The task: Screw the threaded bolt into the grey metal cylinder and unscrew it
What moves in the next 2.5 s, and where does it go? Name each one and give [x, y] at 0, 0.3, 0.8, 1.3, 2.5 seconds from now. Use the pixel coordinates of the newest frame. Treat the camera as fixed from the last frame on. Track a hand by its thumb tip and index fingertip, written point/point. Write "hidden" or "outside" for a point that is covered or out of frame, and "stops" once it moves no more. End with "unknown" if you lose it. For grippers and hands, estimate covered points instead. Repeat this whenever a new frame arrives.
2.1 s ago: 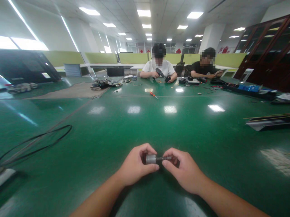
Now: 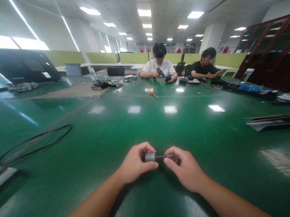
grey metal cylinder with threaded bolt: [154, 157] [154, 157] [153, 156] [152, 155] [145, 147]
left hand: [159, 166]/[154, 156] [159, 165]/[153, 155] [158, 165]/[152, 155] [157, 164]/[151, 154] [151, 153]/[146, 147]
right hand: [166, 161]/[165, 162] [166, 161]/[166, 162] [166, 160]/[166, 161] [166, 158]/[167, 160] [168, 155]/[171, 166]

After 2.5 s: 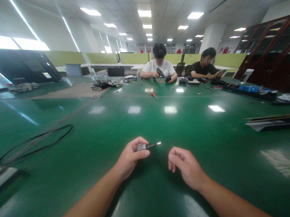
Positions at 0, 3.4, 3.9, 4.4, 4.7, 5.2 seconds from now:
grey metal cylinder with threaded bolt: hidden hidden hidden [122, 159] [158, 165] [157, 162]
right hand: [168, 156]/[171, 166] [156, 198]/[149, 191] [155, 201]/[149, 190] [172, 160]/[167, 146] [170, 169]/[164, 146] [168, 171]/[162, 159]

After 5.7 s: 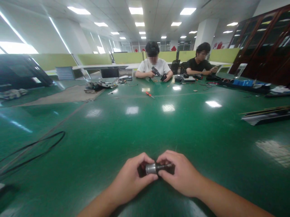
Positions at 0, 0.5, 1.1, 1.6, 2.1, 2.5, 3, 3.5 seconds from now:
right hand: [163, 174]/[158, 168] [160, 173]/[158, 171] [161, 173]/[161, 173] stops

